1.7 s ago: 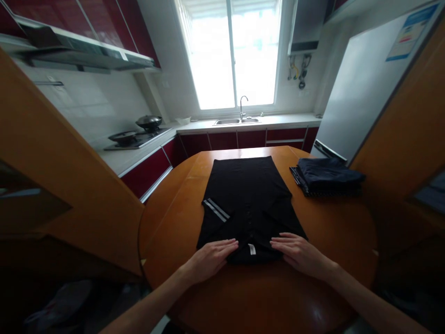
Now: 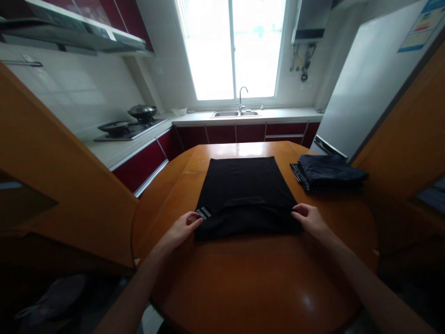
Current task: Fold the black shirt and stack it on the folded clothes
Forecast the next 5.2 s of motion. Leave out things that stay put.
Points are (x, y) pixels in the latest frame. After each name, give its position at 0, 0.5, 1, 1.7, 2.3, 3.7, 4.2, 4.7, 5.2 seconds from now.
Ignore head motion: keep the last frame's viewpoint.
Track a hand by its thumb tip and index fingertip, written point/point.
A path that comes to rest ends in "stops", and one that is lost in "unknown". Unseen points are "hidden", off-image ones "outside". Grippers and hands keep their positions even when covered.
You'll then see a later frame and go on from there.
black polo shirt: (246, 197) (247, 203) (247, 205) (248, 218) (249, 221) (248, 209) stops
left hand: (205, 219)/(202, 217) (196, 251)/(199, 231) (197, 257)/(200, 253) (204, 274)/(213, 279) (230, 304)/(245, 279) (230, 286)/(241, 254) (203, 280)/(220, 270) (199, 270)/(225, 264) (201, 267)/(216, 265)
right hand: (290, 212)/(291, 211) (305, 239)/(304, 237) (304, 246)/(303, 247) (304, 269)/(303, 276) (291, 286)/(276, 281) (283, 286)/(278, 254) (297, 272)/(271, 258) (303, 257)/(276, 246) (302, 259)/(285, 256)

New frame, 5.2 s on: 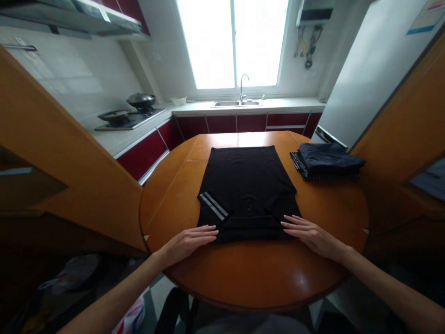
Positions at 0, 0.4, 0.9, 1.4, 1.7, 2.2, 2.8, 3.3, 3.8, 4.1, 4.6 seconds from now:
black polo shirt: (248, 193) (248, 207) (246, 196) (245, 191) (246, 191) (246, 187) stops
left hand: (204, 242)/(218, 240) (195, 258)/(206, 255) (211, 200)/(209, 203) (215, 187)/(213, 188) (214, 186)/(212, 187) (242, 193)/(244, 183) (208, 184)/(207, 184) (207, 181)/(205, 182) (241, 195)/(242, 183) (209, 194)/(210, 183) (197, 217)/(210, 206)
right hand: (297, 235)/(281, 233) (310, 252)/(297, 254) (278, 195)/(284, 199) (271, 184)/(276, 186) (274, 184)/(277, 184) (248, 189)/(246, 179) (277, 181)/(277, 181) (278, 176)/(279, 177) (253, 190)/(255, 180) (279, 188)/(281, 179) (296, 212)/(285, 203)

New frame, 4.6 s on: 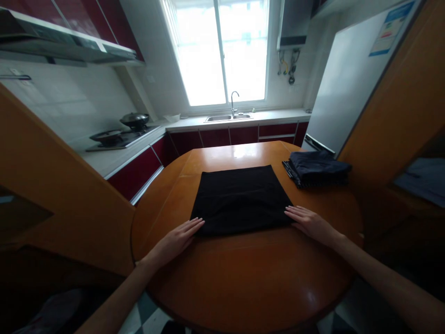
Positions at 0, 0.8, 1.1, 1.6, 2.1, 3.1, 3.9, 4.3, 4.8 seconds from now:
black polo shirt: (240, 199) (243, 218) (243, 206) (242, 206) (242, 206) (240, 206) (240, 182) (241, 197) (243, 212)
left hand: (193, 236)/(206, 223) (180, 243)/(190, 240) (196, 197)/(197, 200) (201, 194)/(202, 197) (239, 199)/(241, 191) (210, 195)/(204, 195) (203, 175)/(200, 175) (195, 209)/(200, 208) (232, 203)/(237, 195)
right hand: (294, 222)/(282, 213) (310, 220)/(305, 221) (285, 183)/(285, 184) (273, 181)/(274, 182) (244, 197)/(242, 188) (270, 187)/(271, 184) (276, 164)/(278, 160) (293, 196)/(290, 197) (256, 200)/(251, 192)

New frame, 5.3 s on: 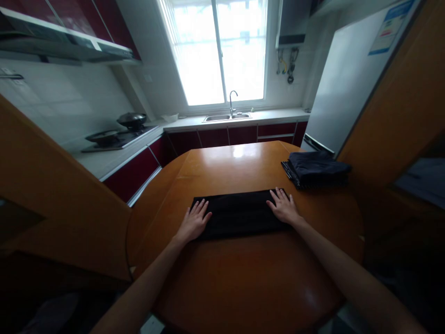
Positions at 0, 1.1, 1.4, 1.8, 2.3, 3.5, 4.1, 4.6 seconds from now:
black polo shirt: (240, 213) (236, 213) (226, 215) (226, 215) (220, 210) (210, 218) (212, 218) (216, 219)
left hand: (211, 212)/(209, 201) (255, 202)/(257, 193) (256, 202)/(255, 189) (258, 201)/(257, 185) (229, 188)/(229, 171) (196, 223)/(197, 204) (191, 223)/(193, 204) (217, 211)/(216, 199)
right hand: (268, 201)/(271, 191) (272, 200)/(269, 191) (258, 203)/(255, 197) (262, 207)/(263, 193) (242, 222)/(240, 197) (232, 225)/(226, 209) (226, 193)/(227, 194) (224, 198)/(223, 191)

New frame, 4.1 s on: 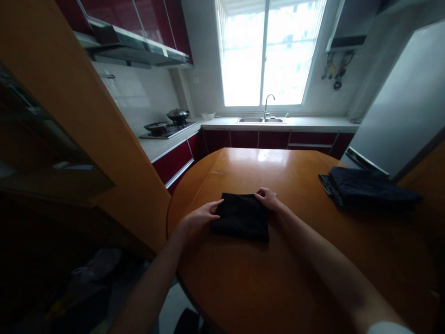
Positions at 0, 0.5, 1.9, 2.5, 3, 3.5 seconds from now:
black polo shirt: (241, 216) (245, 218) (319, 183) (372, 170) (361, 177) (375, 179)
left hand: (222, 215)/(224, 198) (246, 210)/(245, 198) (295, 177)/(294, 166) (349, 166)/(344, 155) (358, 173)/(350, 164) (321, 168)/(316, 159)
right hand: (256, 194)/(257, 195) (254, 199)/(253, 192) (340, 178)/(338, 177) (392, 164)/(389, 168) (365, 167)/(367, 163) (363, 160)/(364, 153)

